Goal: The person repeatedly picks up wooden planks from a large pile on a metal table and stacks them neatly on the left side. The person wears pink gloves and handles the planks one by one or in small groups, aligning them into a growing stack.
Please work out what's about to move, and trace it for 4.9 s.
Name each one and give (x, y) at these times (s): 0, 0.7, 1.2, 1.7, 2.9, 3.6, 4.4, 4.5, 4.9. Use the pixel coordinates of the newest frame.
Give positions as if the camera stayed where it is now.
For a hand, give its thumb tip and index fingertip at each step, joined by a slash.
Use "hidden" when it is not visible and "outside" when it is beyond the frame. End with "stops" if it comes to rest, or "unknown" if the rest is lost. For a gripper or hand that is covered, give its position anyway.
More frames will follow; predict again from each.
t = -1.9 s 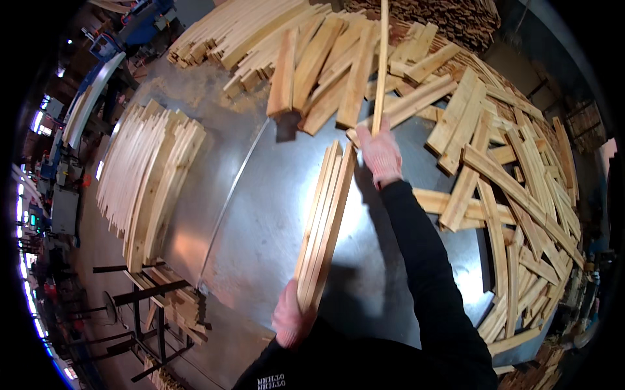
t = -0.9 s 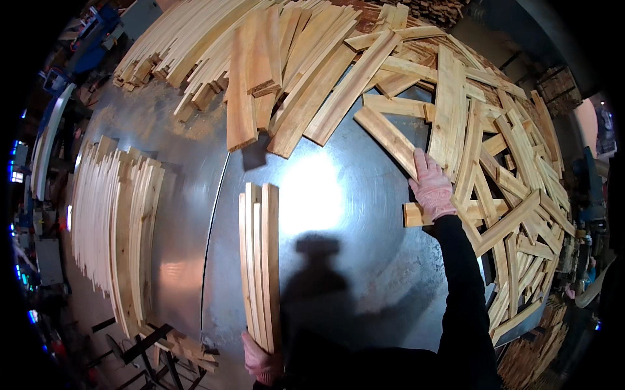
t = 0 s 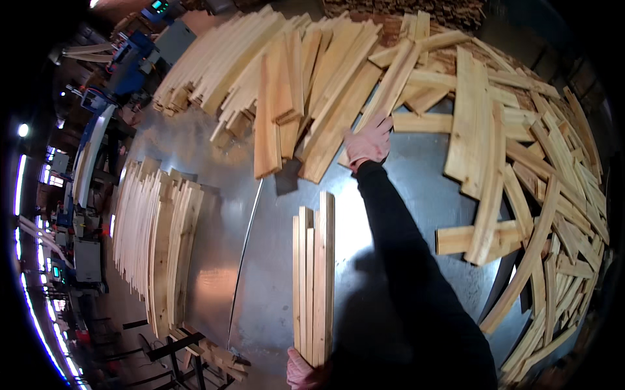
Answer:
bundle of pale wooden planks: (311, 283) (312, 285) (306, 302) (301, 296) (273, 286) (272, 295) (176, 250) (122, 224) (273, 306)
long wooden plank: (325, 278) (320, 297) (313, 297) hidden hidden hidden hidden hidden hidden
pale wooden plank: (387, 96) (329, 277) (327, 303) (319, 287) hidden hidden hidden hidden hidden
narrow pale wooden plank: hidden (390, 143) (365, 119) (403, 266) (299, 280) (290, 286) hidden hidden hidden
pale wooden plank: hidden hidden hidden hidden (371, 80) (318, 296) (201, 280) (150, 264) (292, 305)
left hand: (324, 352)/(289, 350) (332, 358)/(291, 344) (299, 366)/(281, 356) (312, 365)/(279, 347) (310, 353)/(273, 345) (307, 354)/(266, 342) (134, 322)/(123, 240) (87, 328)/(89, 256) (270, 329)/(264, 309)
right hand: (353, 127)/(388, 112) (340, 360)/(338, 341) (347, 119)/(368, 113) (411, 321)/(418, 292) (355, 105)/(374, 104) (330, 358)/(333, 335) (197, 322)/(198, 242) (188, 333)/(171, 255) (290, 346)/(309, 308)

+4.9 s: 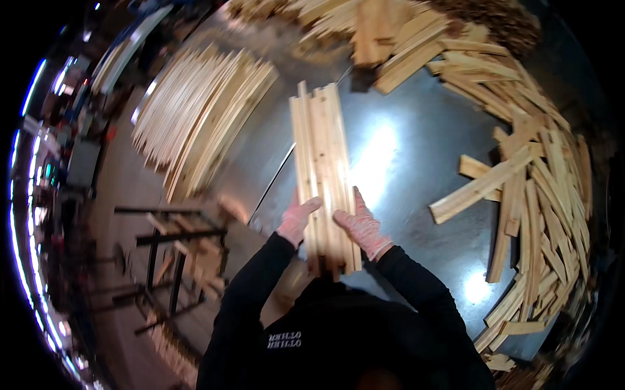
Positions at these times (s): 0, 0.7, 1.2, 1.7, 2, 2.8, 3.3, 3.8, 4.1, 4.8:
bundle of pale wooden planks: (323, 177) (263, 153) (249, 139) stops
pale wooden plank: (344, 177) (275, 155) hidden hidden hidden hidden hidden hidden hidden hidden
knotty yellow wooden plank: hidden hidden (467, 165) (436, 192) (434, 189) (406, 195) (217, 117) hidden hidden hidden
yellow wooden plank: hidden hidden (470, 100) (470, 100) (480, 124) (451, 203) (435, 171) (431, 163) (439, 168) (434, 205)
reddish wooden plank: hidden hidden hidden (496, 252) (483, 242) (443, 215) (428, 214) (437, 213) (446, 233) (454, 225)
left hand: (315, 198)/(308, 184) (238, 162)/(235, 164) (269, 177)/(252, 154) (425, 224)/(430, 226) (434, 227)/(422, 217) (411, 208)/(409, 205) (212, 150)/(201, 137) (270, 140)/(257, 123) (424, 190)/(430, 194) (407, 266)/(410, 252)
right hand: (336, 211)/(355, 187) (257, 192)/(278, 164) (422, 162)/(452, 155) (439, 189)/(447, 182) (477, 159)/(478, 153) (431, 237)/(457, 219) (415, 235)/(449, 216) (426, 232)/(435, 222) (446, 253)/(427, 249) (500, 217)/(509, 199)

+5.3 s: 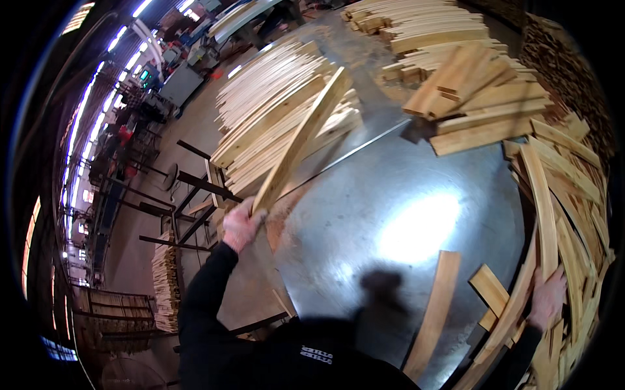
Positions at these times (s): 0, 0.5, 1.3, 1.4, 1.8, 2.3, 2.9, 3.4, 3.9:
yellow wooden plank: (300, 138) (290, 107) hidden hidden hidden hidden hidden hidden hidden
reddish wooden plank: (435, 314) (435, 314) (422, 279) (407, 298) (373, 295) (391, 293) (391, 289) (402, 287) (342, 238)
tan wooden plank: (544, 219) (529, 264) (431, 310) (407, 317) (377, 319) (394, 306) (393, 307) (406, 299) (346, 255)
reddish tan wooden plank: (508, 312) (508, 312) (508, 312) (431, 319) (428, 312) (410, 299) (406, 294) (411, 288) (351, 240)
brown wooden plank: hidden hidden (492, 347) (492, 347) (492, 347) (492, 347) (501, 332) (450, 350) (398, 289)
reddish wooden plank: hidden hidden (518, 359) (518, 359) (518, 359) (518, 359) (518, 359) (518, 359) (445, 310)
left hand: (265, 213)/(258, 200) (247, 143)/(234, 127) (416, 311)/(419, 308) (415, 310)/(418, 306) (386, 299)/(402, 308) (388, 313)/(399, 301) (388, 309)/(415, 316) (398, 318)/(398, 314) (332, 265)/(323, 240)
right hand: (539, 275)/(559, 270) (491, 337)/(521, 330) (396, 347)/(430, 340) (401, 356)/(438, 352) (398, 366)/(415, 349) (367, 348)/(383, 327) (473, 352)/(499, 349) (455, 357)/(447, 325) (439, 321)/(445, 309)

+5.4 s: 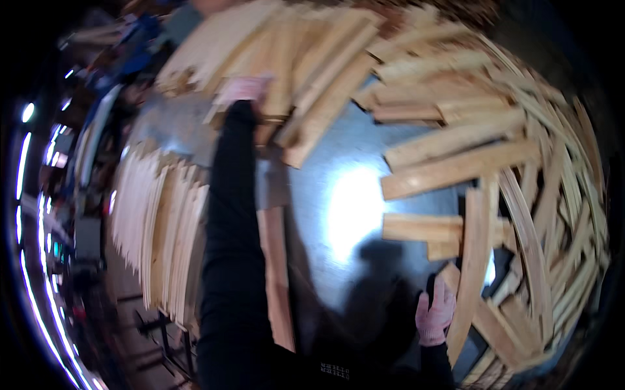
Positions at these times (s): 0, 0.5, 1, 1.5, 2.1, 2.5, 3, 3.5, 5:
smooth tan wooden plank: (472, 273) (426, 275) (347, 288) (322, 317) (451, 168) (399, 264) (333, 305) (229, 123) hidden
wide tan wooden plank: (488, 322) (488, 322) (479, 310) (455, 279) (447, 310) (457, 329) (426, 319) (420, 294) outside
left hand: (273, 84)/(263, 83) (381, 309)/(390, 293) (341, 281)/(348, 283) (326, 349)/(332, 331) (395, 205)/(395, 165) (375, 292)/(376, 291) (324, 343)/(324, 334) (213, 174)/(204, 165) (447, 286)/(447, 263)
right hand: (422, 294)/(443, 277) (424, 311)/(447, 281) (470, 307)/(493, 284) (449, 310)/(475, 288) (448, 336)/(467, 316) (429, 343)/(458, 318) (417, 345)/(411, 331) (409, 334)/(409, 323) outside

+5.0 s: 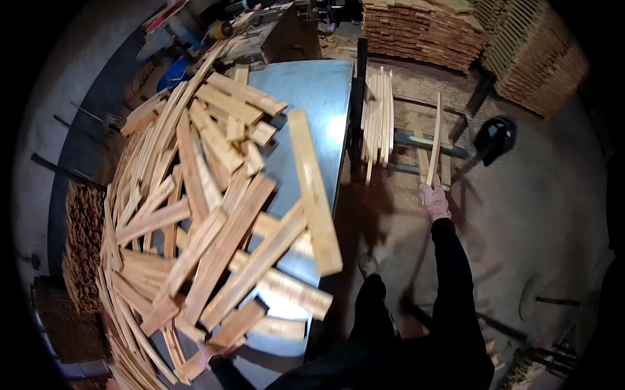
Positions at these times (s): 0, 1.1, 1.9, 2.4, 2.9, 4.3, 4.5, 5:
bunch of tan wooden planks: (225, 336) (245, 365) outside outside outside outside outside outside
knotty yellow wooden plank: hidden (262, 299) (262, 299) (262, 299) (244, 330) (225, 350) stops
wide yellow wooden plank: hidden hidden hidden hidden hidden (245, 338) (209, 319) (184, 319)
left hand: (214, 334)/(197, 338) (222, 372)/(220, 372) outside outside outside outside outside outside
right hand: (422, 184)/(430, 173) (306, 251)/(287, 227) outside outside/(241, 381) (206, 378)/(199, 365) (308, 294)/(262, 283) (282, 293)/(237, 276) (226, 311)/(195, 296)

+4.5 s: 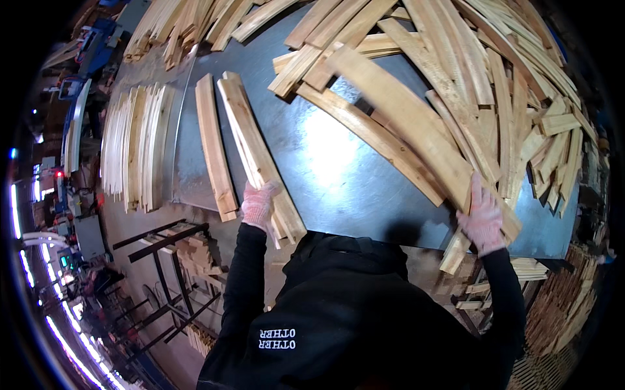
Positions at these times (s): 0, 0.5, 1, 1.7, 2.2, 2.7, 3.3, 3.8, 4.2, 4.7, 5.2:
reddish tan wooden plank: (215, 148) (215, 148) (210, 148) (214, 151) (216, 157) (216, 156) (218, 147) (179, 148) hidden hidden hidden
bunch of tan wooden planks: (258, 158) (264, 142) (239, 146) (235, 148) (238, 156) (237, 159) (241, 138) (206, 137) (180, 135) stops
wide yellow wooden plank: (415, 122) (412, 87) (297, 109) (309, 107) (309, 107) (313, 98) (240, 136) (208, 135) (182, 136) (198, 129) (181, 132)
brown wooden plank: hidden hidden (263, 134) (249, 140) (234, 155) (231, 158) hidden hidden hidden hidden hidden
reddish grained wooden plank: (289, 135) (289, 135) (289, 135) (289, 135) (285, 131) (242, 159) (241, 136) (203, 134) hidden hidden hidden
pale wooden plank: hidden hidden hidden hidden hidden hidden hidden hidden (125, 177) (163, 150) (163, 150)
tan wooden plank: hidden hidden hidden hidden hidden hidden hidden hidden hidden (167, 146) (141, 183)
left hand: (273, 184)/(263, 178) (256, 161)/(257, 162) (238, 173)/(215, 171) (233, 181)/(214, 176) (244, 180)/(212, 171) (245, 179)/(213, 169) (226, 161)/(235, 169) (198, 168)/(193, 159) (147, 208)/(143, 199) (169, 197)/(172, 201) (141, 233)/(145, 230)
right hand: (458, 222)/(477, 178) (441, 158)/(461, 125) (304, 173)/(326, 147) (263, 196)/(265, 160) (281, 178)/(289, 146) (329, 135)/(348, 107) (232, 166)/(247, 147) (203, 167)/(205, 153) (176, 163)/(179, 153) (186, 149)/(191, 141) (179, 153)/(182, 154)

